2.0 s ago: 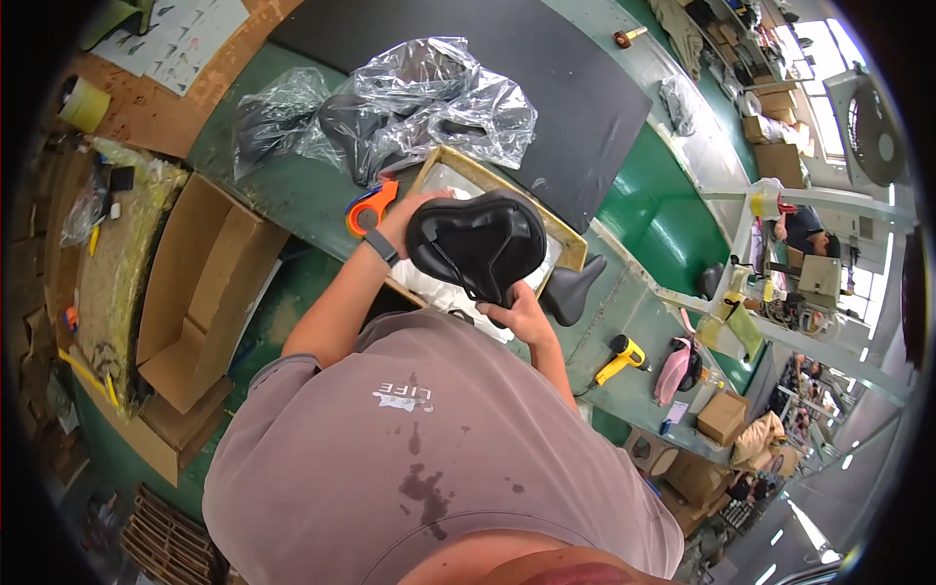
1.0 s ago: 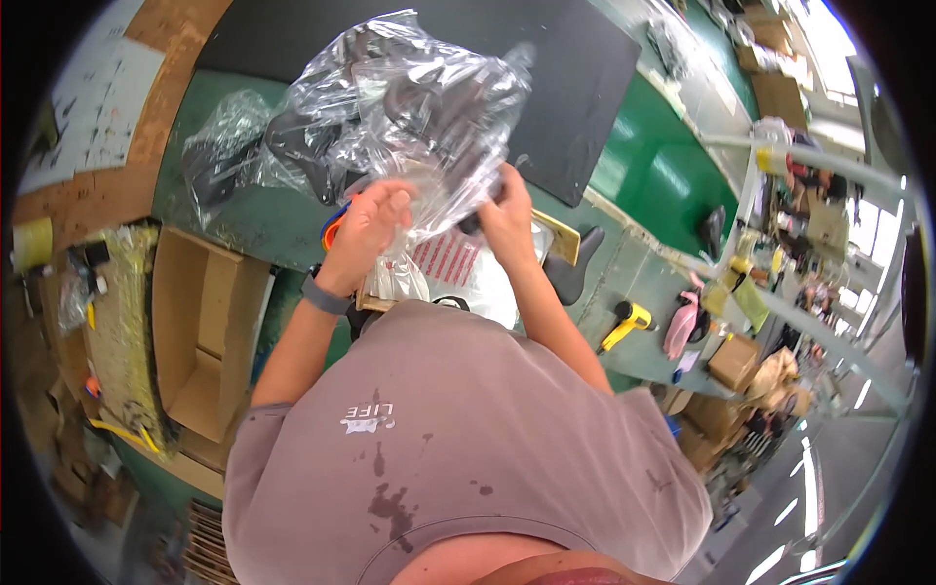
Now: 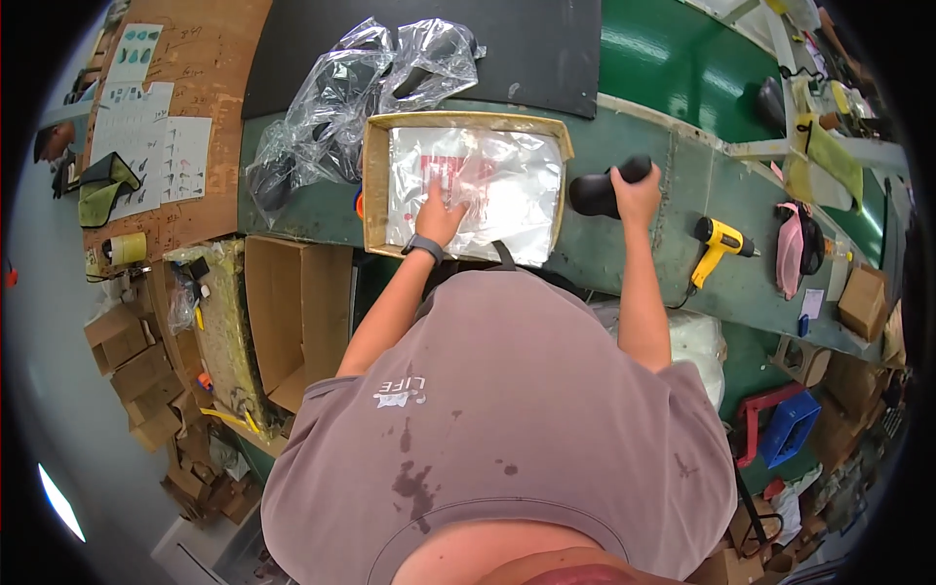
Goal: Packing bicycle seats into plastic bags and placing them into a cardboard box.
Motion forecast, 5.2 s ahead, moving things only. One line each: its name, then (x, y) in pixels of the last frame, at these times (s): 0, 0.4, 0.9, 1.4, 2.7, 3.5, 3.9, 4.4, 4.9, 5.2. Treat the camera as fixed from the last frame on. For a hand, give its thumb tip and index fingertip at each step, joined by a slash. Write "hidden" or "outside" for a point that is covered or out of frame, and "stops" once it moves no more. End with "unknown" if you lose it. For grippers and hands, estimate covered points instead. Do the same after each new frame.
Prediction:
black bicycle seat: (607, 190) (619, 264) (629, 259) (598, 280) (230, 304) (255, 371) (301, 363) (321, 360) stops
bagged black bicycle seat: (272, 175) (272, 175) (272, 175) (272, 175) (272, 175) (256, 181) (296, 305) (334, 338) (324, 340) (328, 344)
clear plastic bag: (468, 187) (461, 181) (466, 187) (449, 207) (244, 306) (263, 373) (311, 364) (326, 361) (316, 364) (316, 364)
left hand: (462, 201)/(453, 190) (448, 219)/(443, 214) (450, 215)/(446, 214) (409, 205)/(406, 203) (256, 353)/(263, 347) (272, 372)/(274, 371) (316, 368)/(319, 368) (333, 360)/(331, 363) (296, 344)/(291, 345) (268, 287)/(262, 280)
right hand: (619, 171)/(648, 166) (618, 304)/(647, 291) (625, 280)/(627, 285) (570, 332)/(580, 309) (262, 312)/(252, 285) (251, 197)/(262, 191) (275, 308)/(272, 303) (308, 347)/(307, 349) (258, 214)/(251, 200) (300, 157)/(302, 121)

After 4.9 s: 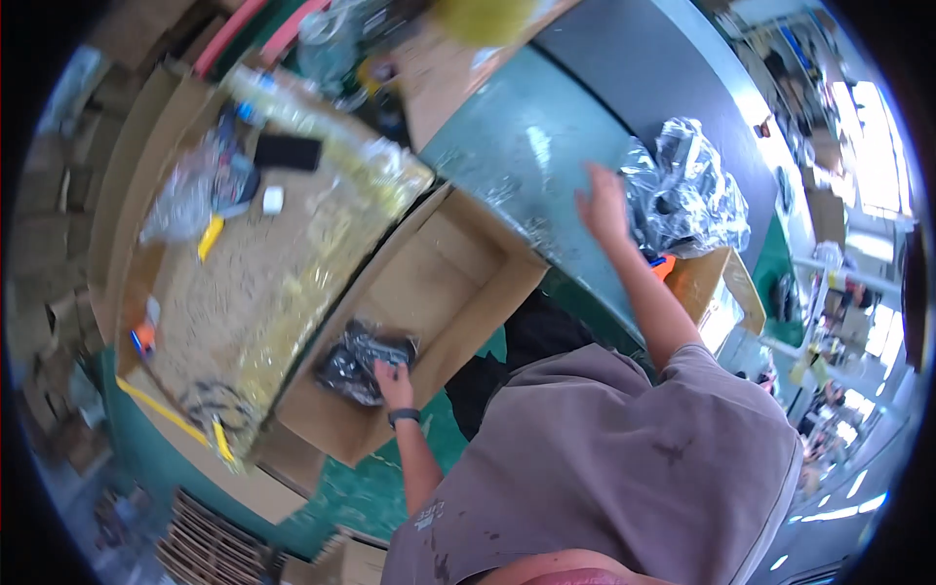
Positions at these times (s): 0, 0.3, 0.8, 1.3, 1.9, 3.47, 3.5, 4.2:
bagged black bicycle seat: (638, 190) (626, 188) (565, 202) (582, 207) (398, 321) hidden hidden (400, 324)
bagged black bicycle seat: hidden hidden (684, 204) (643, 162) (444, 278) hidden hidden (433, 295)
bagged black bicycle seat: hidden hidden hidden hidden hidden (596, 159) (576, 162) (522, 268)
bagged black bicycle seat: hidden hidden hidden hidden hidden (711, 204) (711, 204) (597, 150)
left hand: (402, 363)/(376, 357) (509, 295)/(484, 272) (597, 232)/(548, 207) (600, 250)/(582, 236) (428, 333)/(415, 334) (594, 181)/(578, 183) (581, 188)/(565, 188) (533, 318)/(507, 292)
right hand: (576, 199)/(586, 177) (622, 179)/(649, 155) (616, 203)/(624, 200) (639, 175)/(639, 179) (455, 283)/(454, 281) (640, 197)/(640, 189) (650, 203)/(657, 194) (600, 196)/(623, 163)

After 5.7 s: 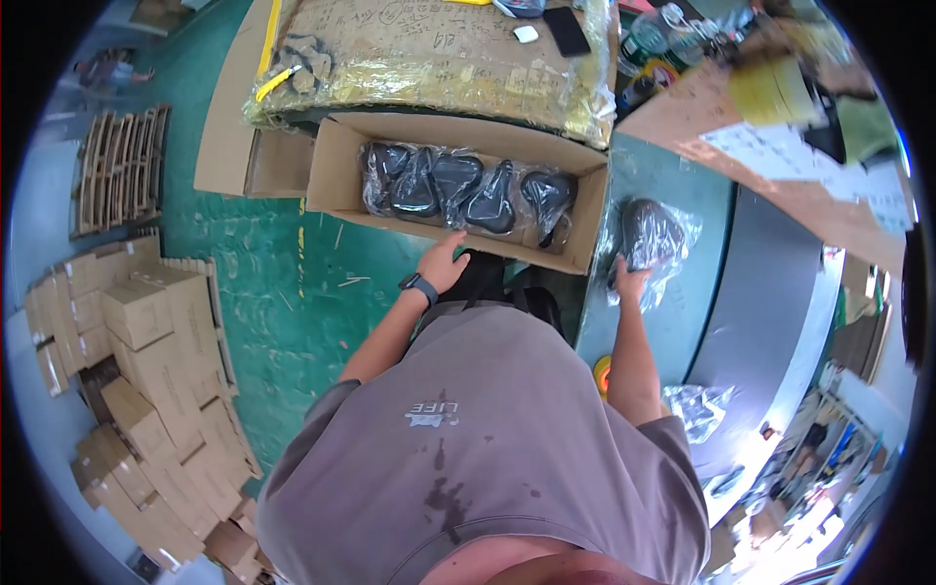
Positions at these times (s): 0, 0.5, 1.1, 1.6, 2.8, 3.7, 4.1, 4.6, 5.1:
white foam sheet: hidden hidden (420, 481) (420, 481) (422, 477) (414, 473) (414, 471) (458, 470) (455, 203)
left hand: (463, 258)/(461, 234) (440, 296)/(458, 275) (402, 310)/(412, 297) (341, 357)/(347, 350) (333, 360)/(340, 353) (318, 360)/(324, 348) (358, 355)/(364, 342) (450, 461)/(466, 449) (350, 165)/(351, 160)
right hand: (615, 255)/(652, 262) (574, 382)/(586, 387) (387, 450)/(385, 449) (421, 455)/(423, 456) (423, 470)/(421, 468) (416, 445)/(421, 451) (421, 462)/(419, 462) (450, 466)/(460, 466) (492, 236)/(515, 210)

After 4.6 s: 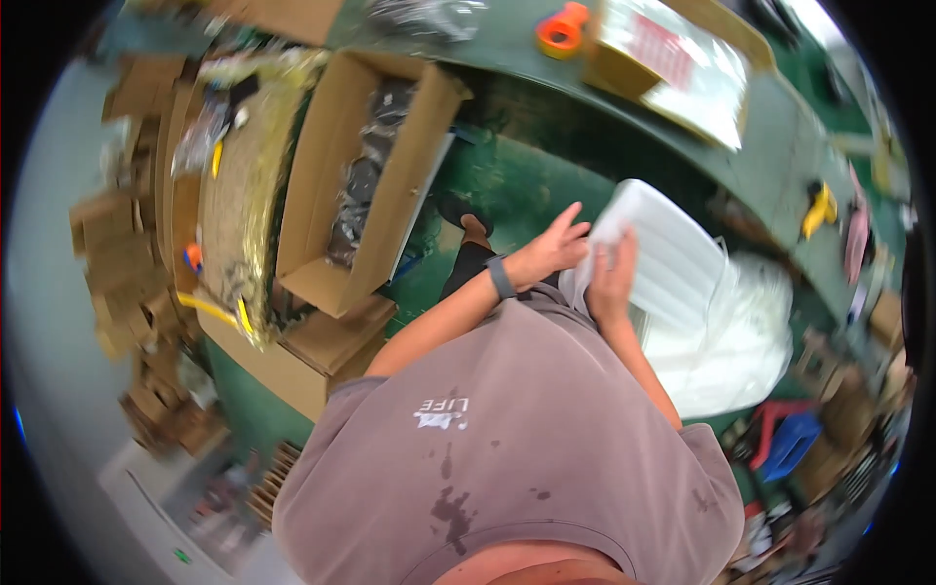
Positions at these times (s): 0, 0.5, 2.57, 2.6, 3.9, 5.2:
black bicycle seat: outside outside (329, 144) (344, 139) (321, 201) hidden
bagged black bicycle seat: (427, 15) (427, 15) (329, 245) (333, 241) (307, 231) hidden
clear plastic bag: outside outside (335, 143) (351, 139) (321, 201) hidden
white foam sheet: (655, 260) (369, 177) (388, 176) (388, 176) (388, 176) hidden
shallow cardboard box of plastic bags: (673, 61) (673, 61) (673, 61) (673, 61) (673, 61) (689, 29)
left hand: (574, 242)/(577, 217) (302, 257)/(304, 257) (347, 242)/(352, 257) (348, 239)/(354, 254) (368, 170)/(350, 152) (716, 21)/(707, 13)
right hand: (598, 250)/(607, 238) (354, 140)/(333, 119) (362, 114)/(372, 110) (372, 116)/(382, 111) (414, 121)/(416, 101) (777, 2)/outside

